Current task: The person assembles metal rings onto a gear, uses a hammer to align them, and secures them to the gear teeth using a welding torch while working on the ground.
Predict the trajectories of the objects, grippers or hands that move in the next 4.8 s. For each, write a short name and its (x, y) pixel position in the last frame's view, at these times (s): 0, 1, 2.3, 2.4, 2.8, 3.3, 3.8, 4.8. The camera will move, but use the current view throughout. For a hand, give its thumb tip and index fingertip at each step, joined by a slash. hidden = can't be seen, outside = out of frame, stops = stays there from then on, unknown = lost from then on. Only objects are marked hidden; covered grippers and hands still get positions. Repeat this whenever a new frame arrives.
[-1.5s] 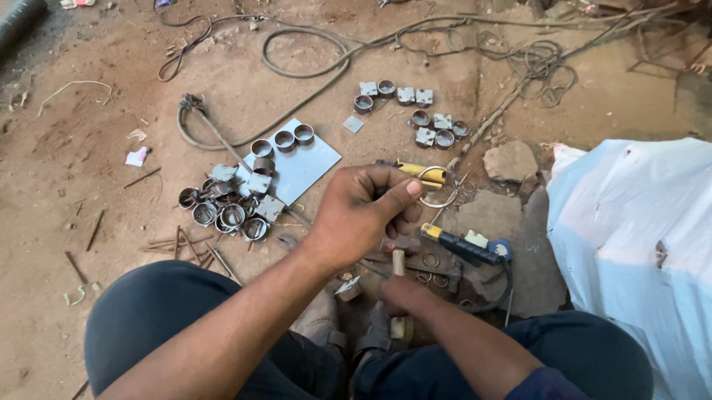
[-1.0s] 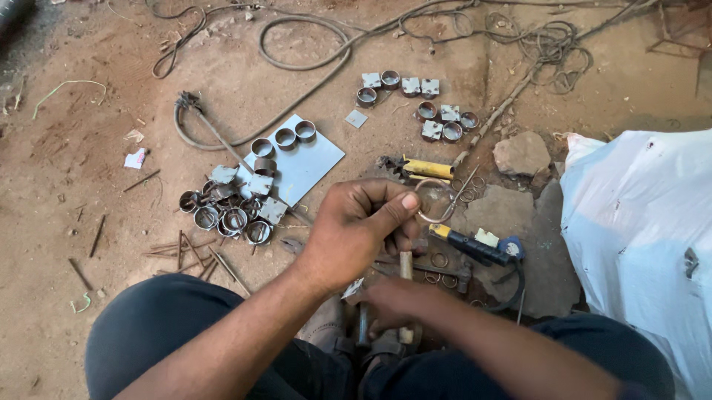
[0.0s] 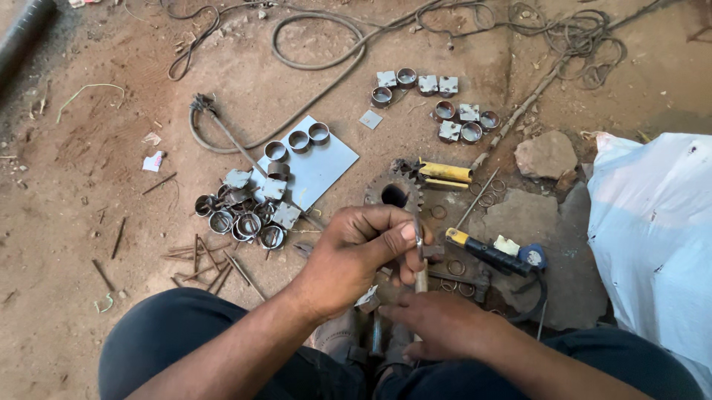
thin metal ring: (419, 237) (402, 247) (395, 257) (401, 254) (424, 216) (428, 219) (367, 192) (377, 199)
left hand: (412, 228)/(427, 241) (414, 236)/(427, 249) (401, 253)/(417, 274) (406, 246)/(423, 262) (401, 218)/(410, 224) (403, 220)/(412, 226) (359, 189)/(355, 190) (364, 195)/(366, 190)
right hand: (411, 362)/(383, 314) (412, 361)/(380, 312) (412, 354)/(386, 309) (413, 354)/(387, 308) (409, 355)/(378, 311) (409, 356)/(378, 310) (445, 276)/(448, 252) (451, 261)/(449, 240)

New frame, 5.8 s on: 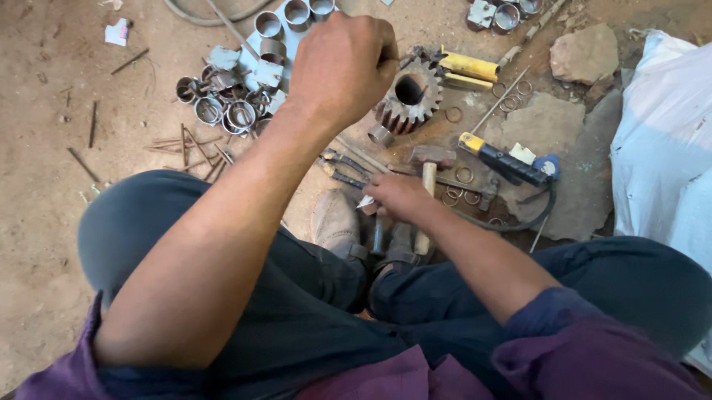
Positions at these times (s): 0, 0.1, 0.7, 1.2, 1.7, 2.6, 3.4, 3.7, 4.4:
thin metal ring: hidden hidden (387, 57) (391, 65) (385, 86) (393, 92) (387, 88) (381, 77) (397, 72)
metal cup with square base plate: (369, 203) (370, 204) (378, 135) (397, 74) (399, 81) (418, 76) (440, 52) (455, 36) (396, 48)
left hand: (381, 61)/(382, 62) (380, 63)/(379, 63) (370, 48)/(369, 48) (378, 62)/(379, 56) (381, 74)/(378, 69) (386, 138)/(401, 59) (387, 133)/(395, 63) (386, 124)/(384, 53) (403, 120)/(406, 41)
right hand: (383, 212)/(371, 196) (383, 208)/(374, 197) (396, 142)/(391, 141) (422, 88)/(409, 91) (413, 97)/(401, 102) (422, 95)/(409, 101) (482, 55)/(466, 61) (517, 79)/(517, 79) (454, 96)/(439, 35)

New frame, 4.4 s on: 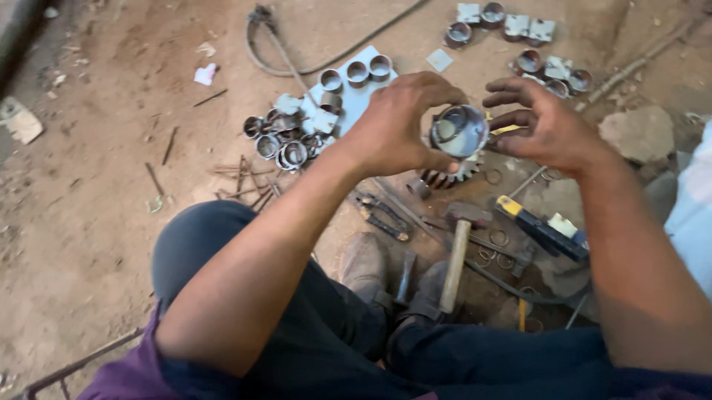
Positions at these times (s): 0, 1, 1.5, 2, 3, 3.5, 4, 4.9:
thin metal ring: (448, 126) (495, 130) hidden hidden (526, 99) (510, 106) (507, 106) (504, 116)
metal cup with square base plate: (458, 131) (510, 134) hidden hidden (541, 107) (524, 114) (521, 114) (517, 124)
short rusty metal rod: hidden hidden (255, 246) (256, 247) (469, 61) (462, 76) (462, 79) (459, 95)
left hand: (449, 169)/(460, 99) (409, 188)/(422, 71) (244, 236)/(236, 228) (248, 250)/(250, 247) (446, 60)/(440, 55) (440, 75)/(439, 68) (442, 79)/(441, 74) (448, 89)/(440, 94)
right hand: (501, 149)/(492, 91) (510, 165)/(509, 108) unknown

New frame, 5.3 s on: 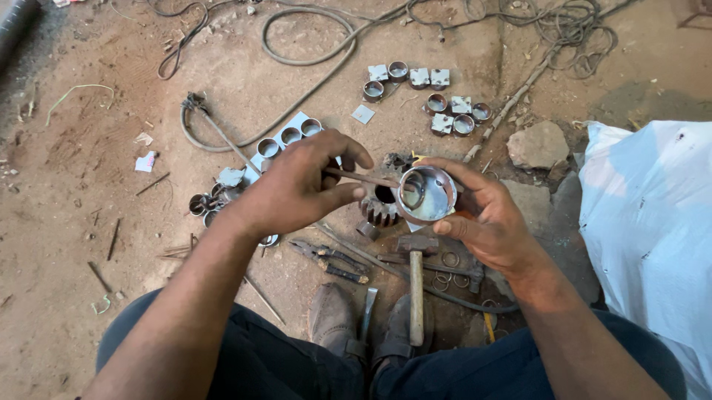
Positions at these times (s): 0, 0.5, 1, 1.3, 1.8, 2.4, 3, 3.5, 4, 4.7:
short rusty metal rod: (370, 180) (396, 197) (402, 191) (403, 194) (400, 192) (418, 203) (401, 191) (404, 191) (402, 191) (402, 197)
left hand: (363, 191)/(362, 173) (375, 197)/(375, 186) (368, 193)/(370, 182) (371, 190)/(372, 187) (372, 196)/(377, 180) (376, 188)/(373, 191) (378, 197)/(379, 180) (392, 203)/(392, 186) (388, 195)/(391, 186) (378, 198)/(384, 188)
right hand: (436, 229)/(421, 169) (428, 239)/(413, 172) (436, 234)/(420, 172) (435, 235)/(418, 173) (436, 236)/(421, 171) (437, 237)/(418, 174) (430, 232)/(421, 163) (423, 231)/(424, 162) (414, 232)/(419, 165) (412, 234)/(416, 167)

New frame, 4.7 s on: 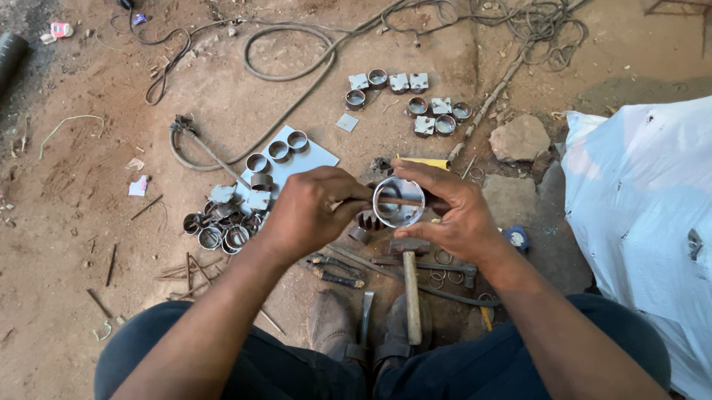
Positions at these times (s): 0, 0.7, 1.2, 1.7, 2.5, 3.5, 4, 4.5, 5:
thin metal ring: (388, 200) (394, 200) (400, 197) (395, 198) (388, 201) (371, 206) stops
metal cup with square base plate: (398, 202) (405, 199) (410, 195) (403, 196) (397, 197) (377, 204) stops
short rusty metal rod: (386, 200) (389, 196) (397, 194) (396, 194) (394, 197) (371, 204) stops
left hand: (364, 203)/(369, 193) (367, 206)/(374, 185) (371, 209)/(372, 178) (362, 209)/(361, 181) (370, 205)/(370, 190) (319, 211)/(316, 183) (315, 221)/(316, 190) (313, 223)/(314, 192) (313, 227)/(313, 195)
right hand: (400, 236)/(398, 171) (406, 236)/(404, 170) (411, 232)/(410, 167) (402, 232)/(401, 170) (397, 234)/(395, 173) (385, 229)/(384, 179) (382, 223)/(382, 187) (379, 229)/(383, 197) (378, 232)/(384, 194)

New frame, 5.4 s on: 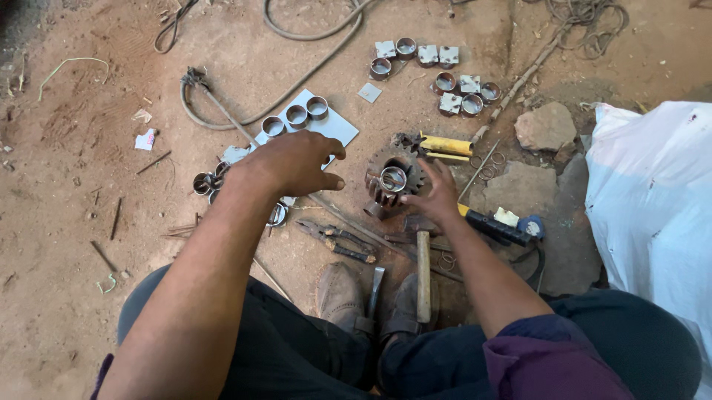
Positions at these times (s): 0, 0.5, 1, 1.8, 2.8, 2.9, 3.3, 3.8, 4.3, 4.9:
left hand: (338, 189)/(339, 158) (347, 192)/(347, 161) (356, 206)/(354, 177) (338, 236)/(334, 214) (338, 242)/(336, 221) (338, 243)/(337, 220) (339, 240)/(341, 219) (335, 244)/(334, 221) stops
right hand: (402, 203)/(418, 158) (430, 197)/(449, 166) (431, 190)/(446, 167) (446, 186)/(459, 169) stops

